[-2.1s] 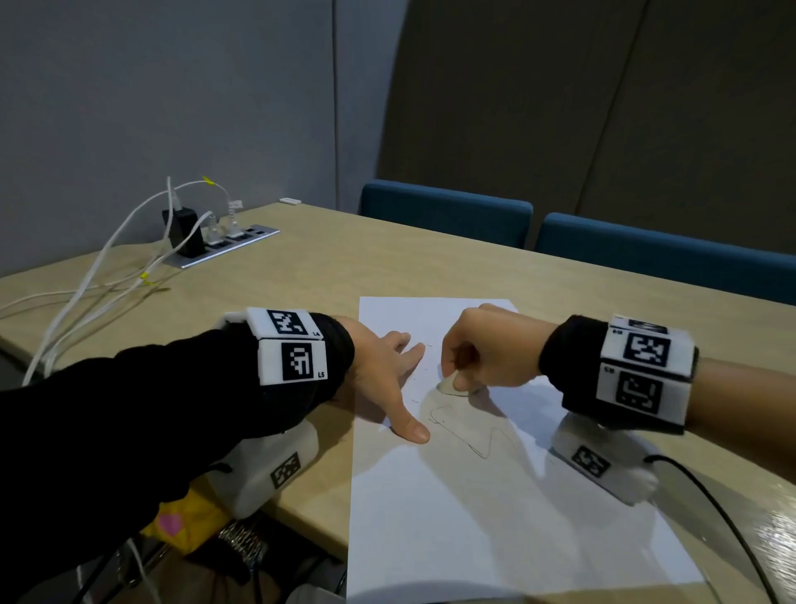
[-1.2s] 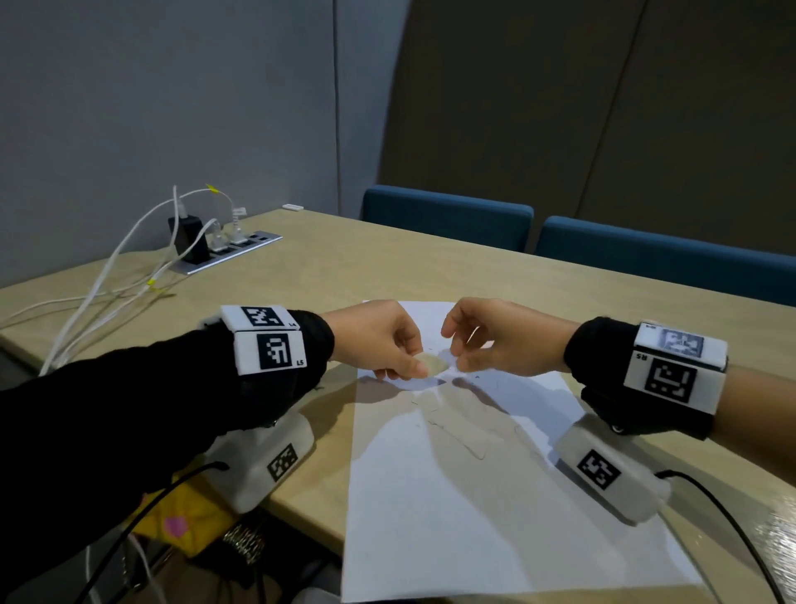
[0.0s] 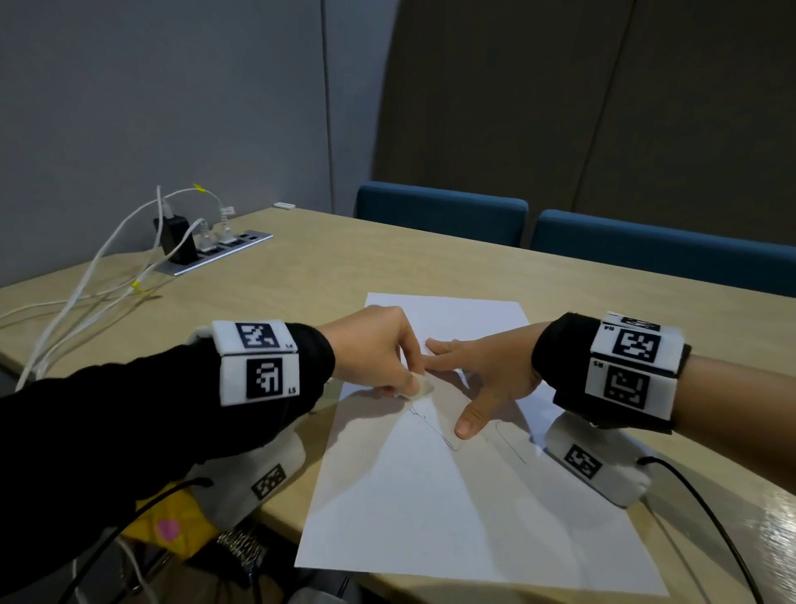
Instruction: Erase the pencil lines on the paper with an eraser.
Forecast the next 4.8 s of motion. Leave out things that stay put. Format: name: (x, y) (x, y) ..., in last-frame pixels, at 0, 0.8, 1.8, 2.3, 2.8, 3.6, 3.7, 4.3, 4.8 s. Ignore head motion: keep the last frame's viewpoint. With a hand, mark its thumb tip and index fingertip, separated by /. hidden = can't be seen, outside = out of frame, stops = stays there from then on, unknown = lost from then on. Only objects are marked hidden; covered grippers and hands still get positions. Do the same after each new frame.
small white eraser: (419, 387) (414, 379) (402, 379) (407, 390) (412, 397) (403, 360) (402, 359) (404, 364) (436, 394)
left hand: (419, 386)/(420, 391) (421, 376)/(420, 380) (410, 378)/(408, 382) (414, 384)/(412, 389) (414, 392)/(415, 398) (406, 358)/(402, 359) (404, 357)/(399, 354) (413, 358)/(405, 358) (439, 392)/(433, 389)
right hand: (449, 433)/(409, 351) (444, 427)/(409, 347) (437, 422)/(412, 344) (436, 425)/(411, 345) (435, 426)/(410, 346) (459, 419)/(417, 342) (467, 421)/(423, 340) (460, 420)/(422, 340) (456, 424)/(415, 348)

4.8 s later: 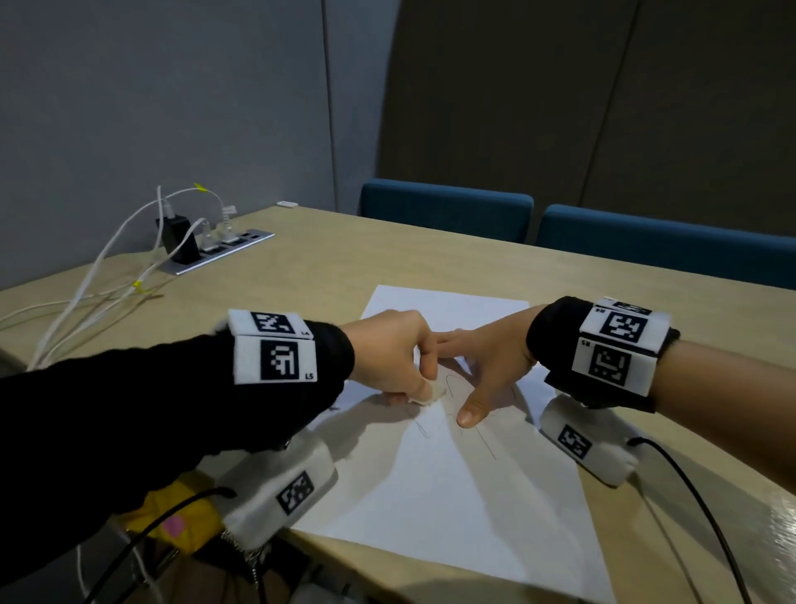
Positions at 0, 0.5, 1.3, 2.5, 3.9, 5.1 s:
small white eraser: (430, 392) (424, 370) (424, 377) (437, 404) (403, 387) (391, 375)
left hand: (434, 390)/(428, 387) (424, 365)/(417, 371) (431, 373)/(420, 380) (439, 398)/(438, 396) (404, 377)/(396, 380) (392, 364)/(388, 367)
right hand: (451, 422)/(412, 346) (447, 422)/(410, 343) (446, 422)/(413, 342) (445, 422)/(407, 361) (433, 436)/(395, 351) (426, 430)/(399, 345)

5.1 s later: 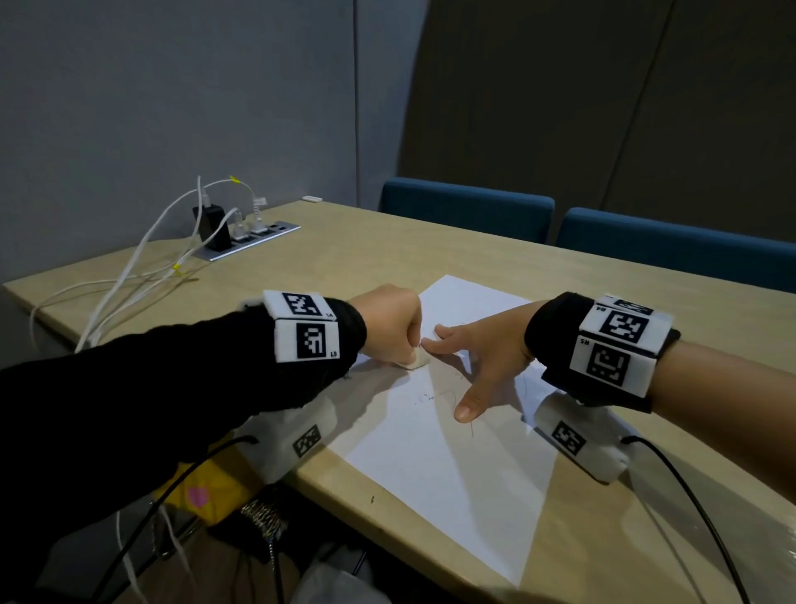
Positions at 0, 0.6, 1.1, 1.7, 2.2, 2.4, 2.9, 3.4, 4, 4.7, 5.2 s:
small white eraser: (415, 360) (425, 388) (421, 369) (426, 387) (415, 369) (421, 384) (414, 352) (430, 377) (430, 370) (446, 391) (451, 376)
left hand: (416, 350)/(412, 352) (430, 383)/(419, 378) (421, 362)/(417, 362) (423, 378)/(421, 377) (417, 364)/(413, 364) (421, 373)/(416, 372) (422, 351)/(412, 347) (429, 369)/(425, 365) (427, 359)/(424, 362) (446, 385)/(442, 383) (452, 369)/(449, 366)
right hand: (447, 413)/(422, 334) (446, 411)/(423, 334) (448, 412)/(423, 333) (448, 411)/(423, 334) (447, 410)/(423, 333) (449, 410)/(422, 332) (455, 410)/(427, 331) (450, 416)/(422, 336) (464, 414)/(427, 331) (475, 425)/(426, 348) (475, 423)/(432, 357)

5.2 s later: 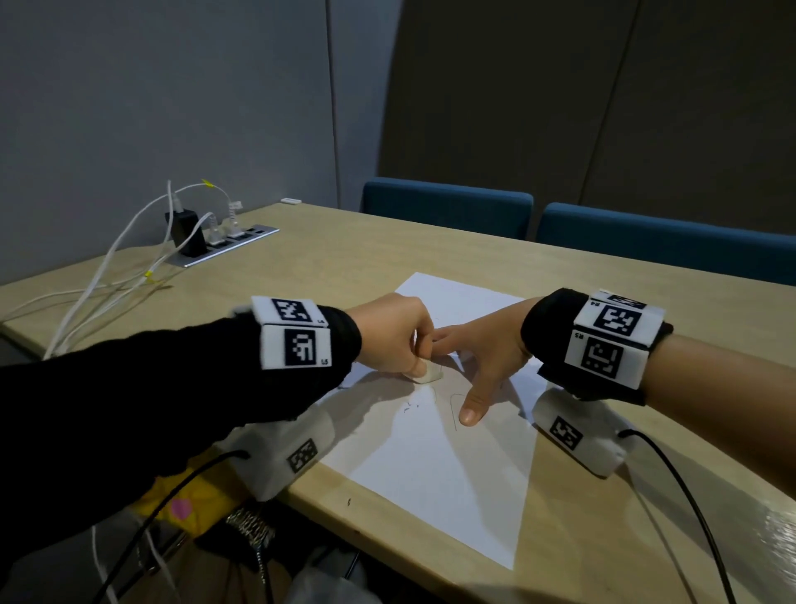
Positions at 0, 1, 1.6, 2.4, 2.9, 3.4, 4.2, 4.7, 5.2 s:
small white eraser: (428, 374) (435, 390) (429, 388) (423, 365) (386, 362) (406, 373) (427, 386) (428, 386) (389, 360)
left hand: (428, 367)/(426, 364) (435, 381)/(431, 377) (425, 385)/(420, 381) (422, 363)/(416, 359) (389, 362)/(383, 359) (411, 372)/(404, 368) (426, 380)/(421, 376) (427, 380)/(424, 377) (397, 358)/(386, 358)
right hand: (452, 419)/(410, 356) (449, 414)/(412, 364) (447, 419)/(402, 348) (447, 418)/(405, 341) (466, 408)/(415, 334) (456, 408)/(419, 331) (458, 410)/(414, 338) (456, 410)/(414, 340) (460, 407)/(419, 331)

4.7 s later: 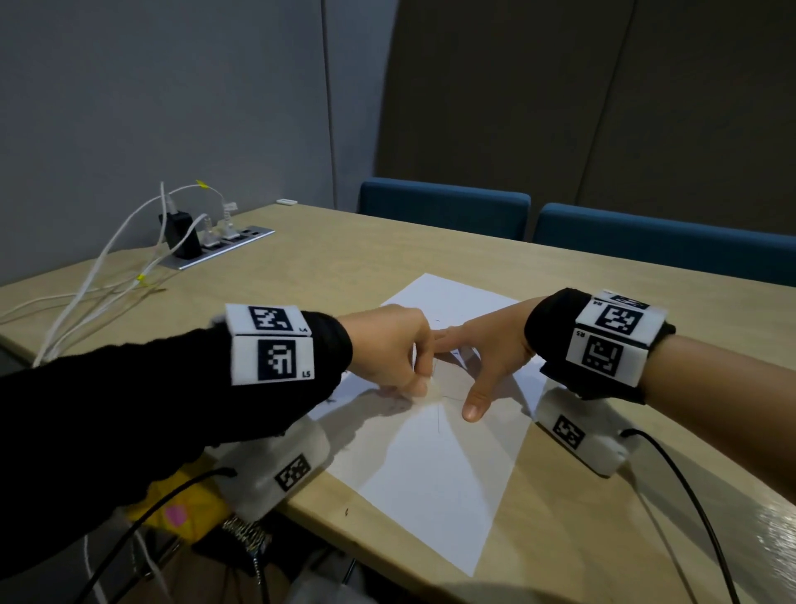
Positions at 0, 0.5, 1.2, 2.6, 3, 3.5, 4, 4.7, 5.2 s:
small white eraser: (427, 391) (387, 364) (403, 369) (416, 331) (443, 343) (434, 349) (429, 361) (429, 364) (430, 357)
left hand: (426, 385)/(423, 381) (395, 362)/(384, 362) (406, 362)/(399, 359) (408, 340)/(403, 326) (407, 359)/(412, 335) (403, 395)/(422, 332) (416, 401)/(422, 333) stops
right hand: (455, 415)/(412, 343) (459, 411)/(417, 334) (456, 411)/(416, 335) (418, 337)/(424, 340) (446, 343)/(445, 341) (435, 344)/(437, 348) (431, 353)/(429, 361) (431, 354)/(426, 362) (431, 347)/(430, 353)

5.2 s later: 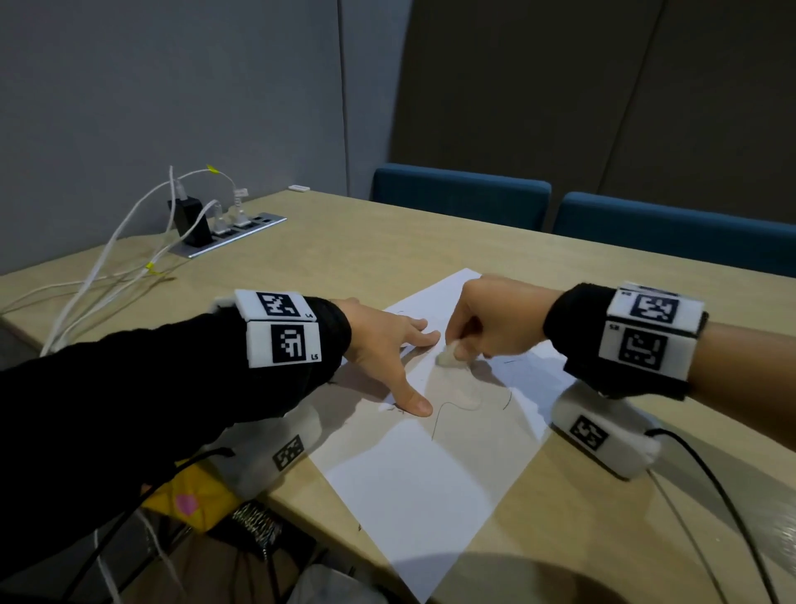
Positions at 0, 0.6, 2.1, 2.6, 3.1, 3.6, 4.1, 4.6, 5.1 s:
small white eraser: (449, 356) (440, 347) (448, 366) (446, 349) (447, 355) (452, 327) (441, 346) (437, 345) (443, 356)
left hand: (434, 409)/(440, 331) (434, 408)/(435, 326) (431, 406)/(430, 323) (433, 405)/(431, 322) (433, 404)/(429, 319) (431, 404)/(429, 321) (419, 400)/(410, 316) (419, 409)/(416, 322) (423, 412)/(419, 323)
right hand: (450, 346)/(449, 352) (444, 335)/(439, 346) (448, 357)/(442, 364) (449, 341)/(445, 350) (449, 344)/(438, 348) (451, 321)/(447, 326) (440, 347)/(440, 348) (435, 344)/(424, 340) (439, 353)/(430, 357)

